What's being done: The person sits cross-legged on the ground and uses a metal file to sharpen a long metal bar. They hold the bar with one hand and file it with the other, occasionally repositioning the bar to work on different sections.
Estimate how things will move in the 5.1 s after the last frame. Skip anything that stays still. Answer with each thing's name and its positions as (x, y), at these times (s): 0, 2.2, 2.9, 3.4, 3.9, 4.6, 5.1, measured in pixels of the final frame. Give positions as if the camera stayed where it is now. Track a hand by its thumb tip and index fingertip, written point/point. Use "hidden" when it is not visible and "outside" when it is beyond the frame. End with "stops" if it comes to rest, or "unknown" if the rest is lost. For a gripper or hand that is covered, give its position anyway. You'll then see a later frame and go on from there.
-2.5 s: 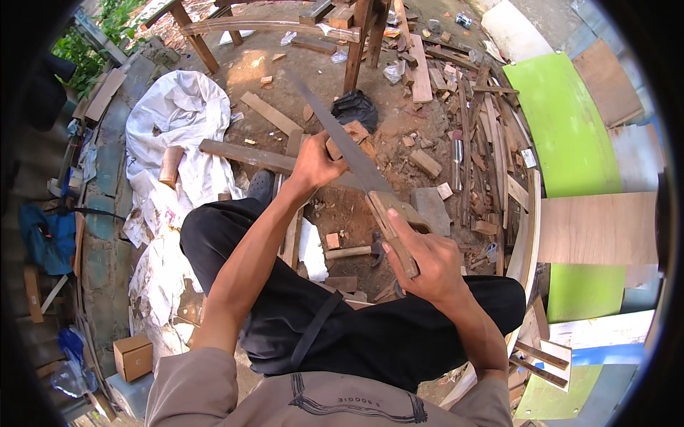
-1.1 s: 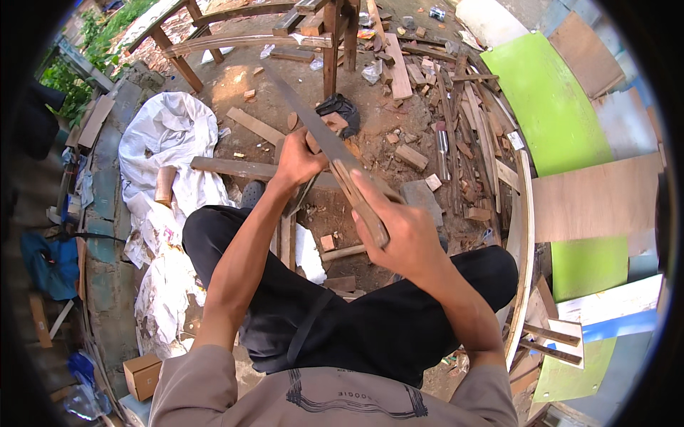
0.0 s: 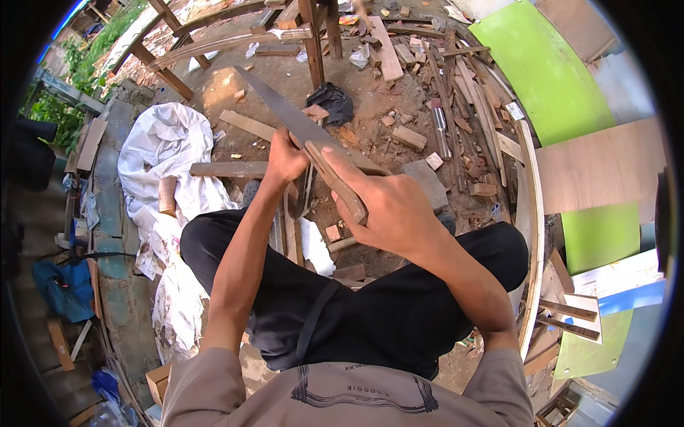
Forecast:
hand saw with wooden handle: (305, 133) (313, 144) (337, 139) (353, 166) (338, 178) (333, 161) (328, 161)
short paint-flecked wooden beam: (299, 165) (296, 144) (298, 150) (288, 167) (289, 171) stops
left hand: (323, 140)/(314, 126) (318, 138)/(292, 120) (314, 139)/(291, 119) (307, 142)/(290, 119) (310, 155)/(308, 140) (314, 167)/(310, 143) (313, 161)/(308, 140)
right hand: (346, 207)/(332, 154) (343, 219)/(341, 164) (357, 201)/(357, 155) (395, 238)/(392, 187) (382, 245)/(374, 195) (379, 233)/(369, 182) (375, 229)/(362, 179)

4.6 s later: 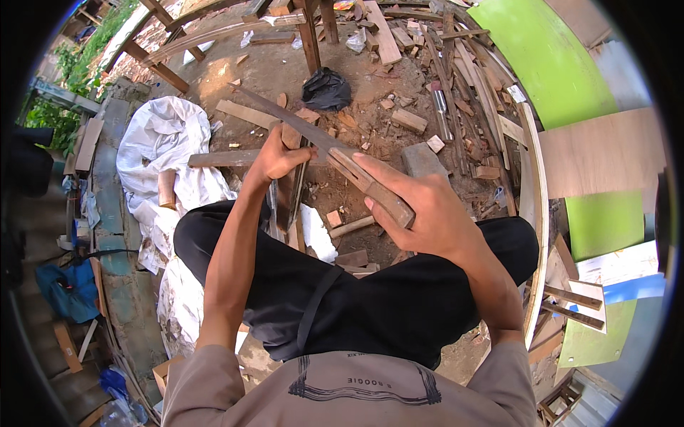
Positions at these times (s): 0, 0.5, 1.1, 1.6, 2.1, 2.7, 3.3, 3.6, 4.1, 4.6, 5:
hand saw with wooden handle: (324, 144) (319, 144) (308, 140) (337, 125) (364, 134) (351, 138) (319, 157) (323, 158) (307, 135) (301, 157) (299, 161)
short paint-flecked wooden beam: (289, 165) (287, 161) (285, 166) (290, 158) (284, 150) (279, 143) (257, 151) (256, 152) (275, 150) (265, 171) (269, 177)
left hand: (309, 153)/(304, 129) (307, 147)/(302, 126) (308, 148)/(302, 132) (306, 153)/(311, 133) (296, 148)/(278, 118) (305, 133)/(261, 99) (281, 119)/(259, 107) (280, 126)/(255, 103) (303, 137)/(279, 110) (294, 139)/(272, 117) (292, 150)/(284, 135)
right hand: (374, 217)/(362, 163) (371, 213)/(354, 161) (361, 215)/(344, 162) (374, 191)/(369, 140) (403, 206)/(406, 159) (396, 214)/(398, 168) (405, 236)/(391, 198) (400, 234)/(385, 194) (361, 213)/(353, 159) (372, 237)/(354, 189) (375, 240)/(354, 188)

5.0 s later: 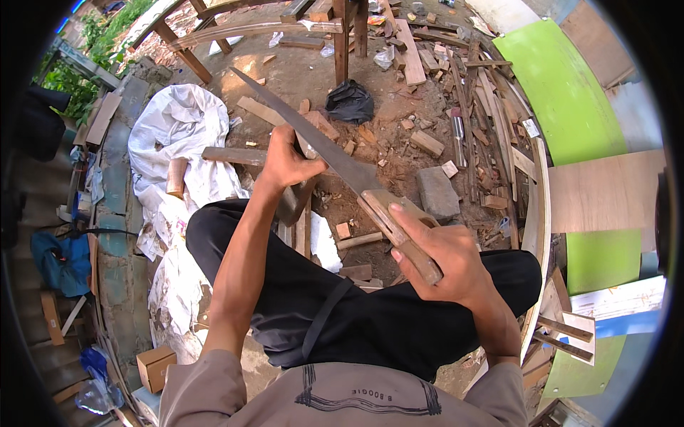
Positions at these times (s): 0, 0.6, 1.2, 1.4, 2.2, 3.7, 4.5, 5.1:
hand saw with wooden handle: (344, 169) (354, 150) (364, 151) (323, 182) (358, 160) (392, 141) (372, 152) (412, 175)
short paint-flecked wooden beam: (299, 179) (311, 181) (303, 133) (282, 127) (299, 134) (323, 137) (313, 174) (321, 167)
left hand: (327, 156)/(320, 141) (341, 168)/(329, 143) (328, 129)/(297, 107) (311, 119)/(273, 107) (331, 131)/(299, 109) (345, 138)/(314, 114) (343, 134)/(311, 112) (345, 149)/(320, 119)
right hand: (404, 255)/(397, 204) (390, 243)/(384, 185) (414, 225)/(422, 176) (402, 257)/(403, 208) (379, 243)/(381, 183) (377, 221)/(381, 167) (374, 220)/(377, 165) (419, 187)/(427, 167)

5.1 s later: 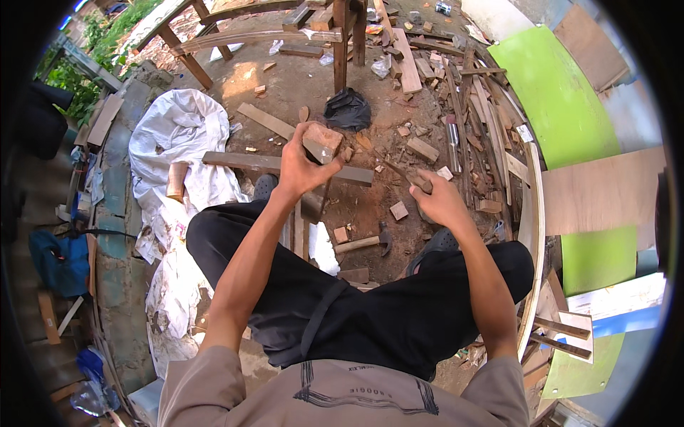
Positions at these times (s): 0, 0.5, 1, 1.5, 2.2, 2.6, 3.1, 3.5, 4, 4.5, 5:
hand saw with wooden handle: (404, 173) (405, 226) (412, 188) (403, 190) (403, 203) (404, 197) (403, 198) (404, 191) stops
short paint-flecked wooden beam: (318, 171) (317, 182) (309, 171) (310, 175) (328, 178) (334, 176) (335, 180) (328, 187) (345, 181) (356, 194) (356, 188)
left hand: (341, 154)/(318, 125) (335, 154)/(310, 125) (322, 128)/(293, 107) (317, 123)/(291, 105) (328, 125)/(303, 106) (340, 126)/(316, 107) (342, 128)/(318, 107) (337, 133)/(315, 113) (351, 128)/(328, 111) (336, 131)/(319, 127) (314, 130)/(295, 134)
right hand: (411, 189)/(419, 170) (417, 234)/(422, 214) (427, 193)/(426, 177) (412, 229)/(409, 203) (406, 241)/(406, 234) (427, 236)/(429, 232) (405, 251)/(406, 251) (473, 160)/(468, 149) (418, 186)/(417, 176) (401, 235)/(398, 200) (399, 218)/(390, 184)

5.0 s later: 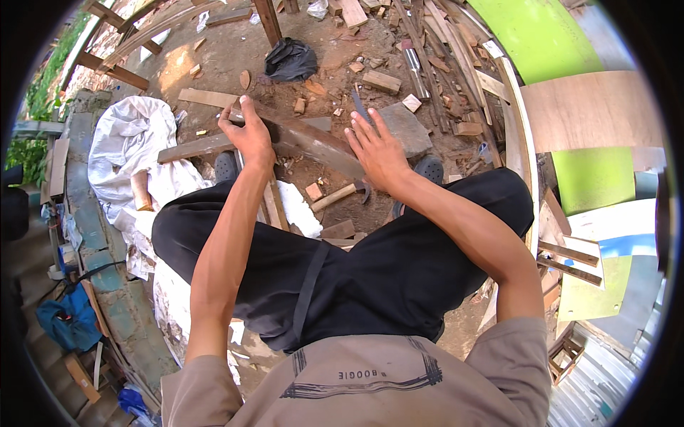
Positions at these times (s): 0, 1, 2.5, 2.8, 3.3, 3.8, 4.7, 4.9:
short paint-flecked wooden beam: (310, 142) (322, 145) (312, 153) (373, 144) (382, 183) (371, 160) (345, 122) (332, 123)
long brown wooden beam: (227, 142) (227, 142) (227, 142) (227, 142) (227, 142) (239, 117) (221, 159) (221, 167)
left hand: (244, 95)/(229, 105) (257, 123)/(257, 134) (304, 163)/(320, 173) (303, 161)/(316, 178) (306, 159)/(307, 162) (290, 122)/(295, 138) (257, 144)/(264, 157) (252, 149)/(266, 153)
right hand: (367, 163)/(347, 128) (387, 161)/(376, 123) (360, 179)/(363, 149) (393, 176)/(397, 155) (407, 217)/(410, 193) (406, 210)/(413, 186) (347, 146)/(364, 135) (340, 133)/(361, 135)

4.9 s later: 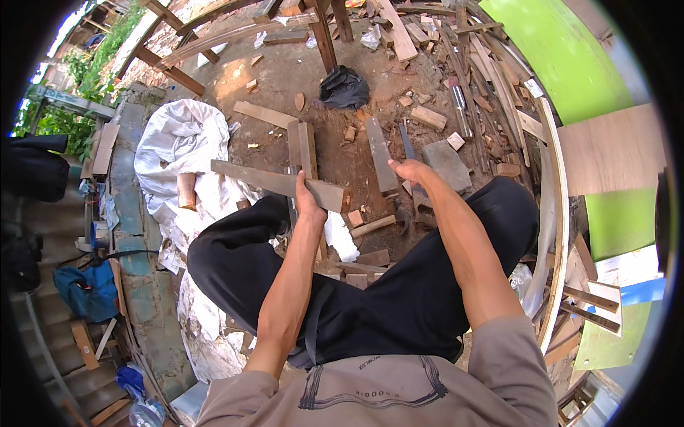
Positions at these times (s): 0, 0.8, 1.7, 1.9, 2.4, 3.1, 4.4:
hand saw with wooden handle: (410, 158) (415, 174) (410, 118) (395, 138) (398, 136) (427, 111) (434, 178)
short paint-flecked wooden beam: (382, 156) (375, 142) stops
long brown wooden beam: (278, 183) (298, 148) (257, 186) (232, 203) (243, 183) (358, 160) (346, 89)
left hand: (302, 169)/(314, 175) (313, 164)/(322, 173) (352, 151)/(354, 156) (364, 157)/(364, 164) (352, 153)/(356, 167) (386, 176)/(388, 146) (374, 111)/(364, 99)
right hand: (386, 164)/(405, 168) (413, 232)/(423, 215) (395, 165)/(428, 140) (388, 185)/(418, 154) (391, 182)/(414, 160) (382, 170)/(407, 147) (423, 204)/(432, 197)

